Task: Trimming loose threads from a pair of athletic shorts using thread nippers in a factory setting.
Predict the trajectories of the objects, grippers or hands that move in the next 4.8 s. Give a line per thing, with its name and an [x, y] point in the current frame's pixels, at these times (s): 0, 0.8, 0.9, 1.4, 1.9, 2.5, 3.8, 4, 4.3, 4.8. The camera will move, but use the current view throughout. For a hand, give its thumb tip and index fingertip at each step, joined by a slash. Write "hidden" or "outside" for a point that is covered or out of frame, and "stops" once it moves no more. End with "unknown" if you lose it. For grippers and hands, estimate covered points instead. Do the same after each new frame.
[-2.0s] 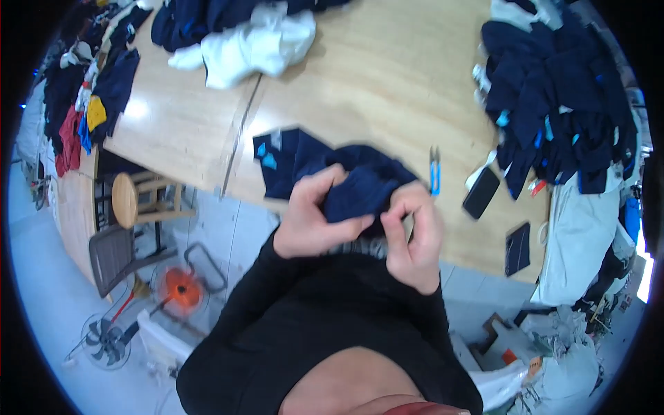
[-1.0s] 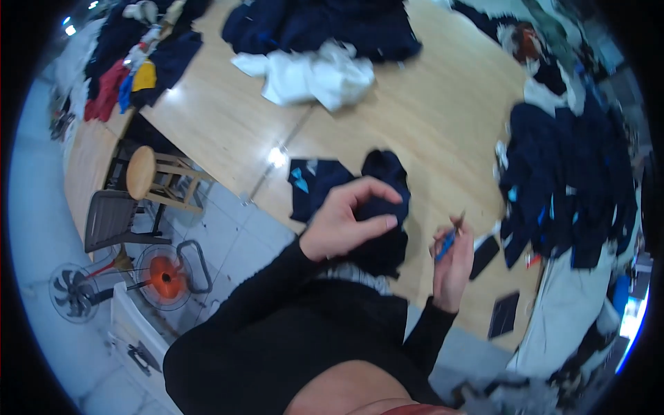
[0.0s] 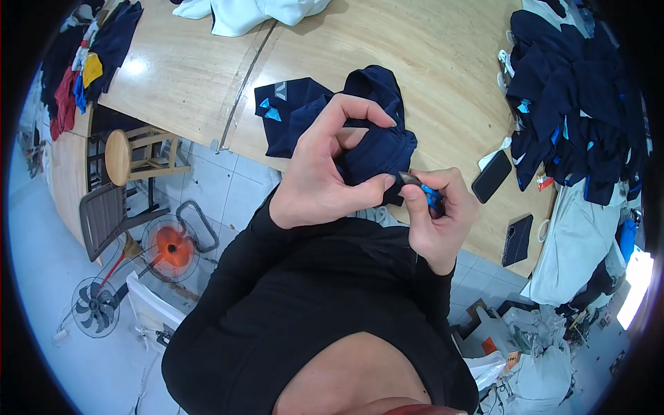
navy athletic shorts with light blue stripe: [348, 124] [346, 116] [347, 116] [349, 115] [349, 114] [345, 135] [366, 90] [367, 87] [370, 90] [348, 112]
blue thread nippers: [424, 190] [434, 192] [433, 193] [428, 189] [408, 209] [452, 157] [455, 148] stops
left hand: [385, 181]/[381, 118] [383, 190]/[386, 134] [384, 189]/[388, 134] [384, 189]/[391, 135] [385, 186]/[395, 131] [379, 222]/[404, 206] [319, 169]/[293, 159] [322, 144]/[311, 138] [328, 147]/[332, 149] [309, 138]/[325, 96]
right hand: [400, 184]/[417, 177] [409, 188]/[436, 174] [408, 188]/[436, 174] [403, 190]/[426, 173] [403, 184]/[408, 169] [451, 170]/[461, 156] [382, 187]/[383, 166] [354, 179]/[348, 164] [385, 151]/[401, 113] [369, 170]/[392, 121]

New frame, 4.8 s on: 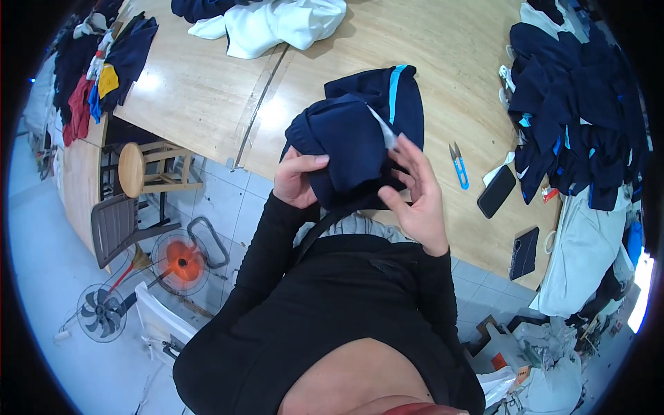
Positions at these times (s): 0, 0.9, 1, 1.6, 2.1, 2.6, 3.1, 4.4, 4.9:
navy athletic shorts with light blue stripe: [358, 135] [373, 146] [375, 147] [369, 134] [359, 144] [366, 139] [369, 130] stops
left hand: [321, 159]/[336, 119] [326, 181]/[330, 130] [318, 178]/[328, 128] [349, 167]/[349, 140] [311, 129]/[323, 134] [320, 135]/[319, 131] [320, 130]/[320, 125] [314, 126]/[316, 124] [310, 126]/[312, 123]
right hand: [378, 189]/[399, 142] [455, 167]/[458, 153] [459, 170]/[466, 150] [355, 227]/[334, 212] [304, 315]/[262, 295] [284, 330]/[266, 298] [296, 322]/[272, 284] [281, 332]/[223, 294] [294, 338]/[227, 290]

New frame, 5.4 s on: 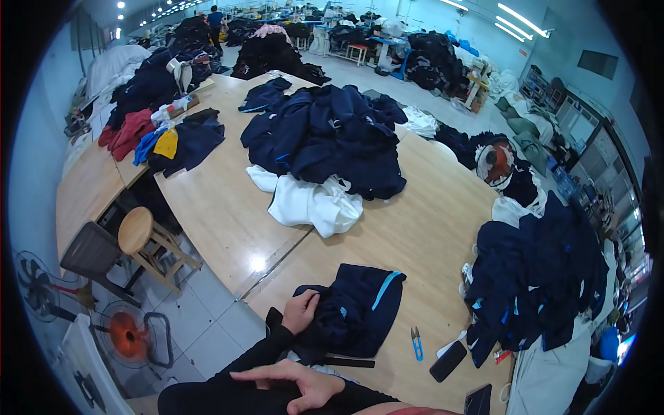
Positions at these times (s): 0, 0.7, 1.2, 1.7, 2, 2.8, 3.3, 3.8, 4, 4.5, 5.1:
left hand: [318, 296]/[318, 293] [319, 295]/[319, 292] [318, 295]/[318, 292] [319, 296]/[319, 293] [318, 296]/[318, 293] [308, 301]/[305, 274] [300, 303]/[303, 277] [300, 294]/[302, 274] [303, 293]/[304, 274] [305, 288]/[304, 266] [305, 290]/[305, 266]
right hand: outside/[240, 374] [303, 407]/[247, 361] [302, 404]/[253, 351] [306, 399]/[253, 343] [300, 392]/[248, 344] [373, 366]/[377, 351] [376, 368]/[380, 352] [378, 362]/[382, 347] stops

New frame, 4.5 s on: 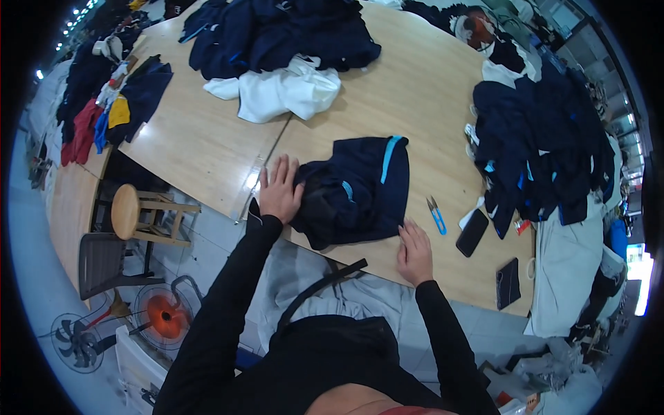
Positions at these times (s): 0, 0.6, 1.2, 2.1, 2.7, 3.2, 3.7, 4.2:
left hand: [302, 184]/[294, 161] [302, 186]/[294, 160] [306, 187]/[298, 160] [321, 175]/[303, 156] [324, 171]/[305, 152] [319, 175]/[304, 156] [332, 198]/[320, 189] [366, 264]/[363, 262]
right hand: [405, 246]/[402, 228] [405, 248]/[401, 229] [408, 248]/[404, 230] [418, 239]/[415, 220] [408, 231]/[416, 220] [412, 231]/[421, 216] [387, 246]/[395, 226] [309, 274]/[314, 273]

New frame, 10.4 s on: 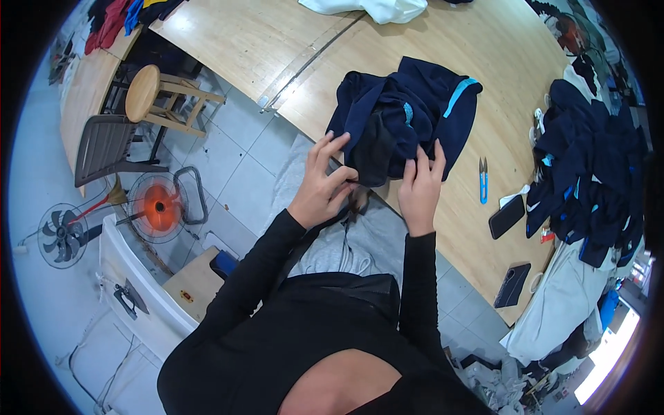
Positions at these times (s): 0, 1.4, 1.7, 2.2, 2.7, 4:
navy athletic shorts with light blue stripe: [405, 119] [398, 163] [398, 155] [394, 157] [388, 166] [397, 172]
left hand: [351, 183]/[353, 174] [355, 191]/[342, 200] [339, 167]/[365, 156] [345, 184]/[346, 147] [331, 205]/[340, 172] [330, 198]/[345, 152]
right hand: [413, 163]/[420, 147] [418, 212]/[423, 187] [410, 218]/[418, 185] [404, 204]/[407, 187] [413, 210]/[408, 187] [486, 201]/[486, 191]

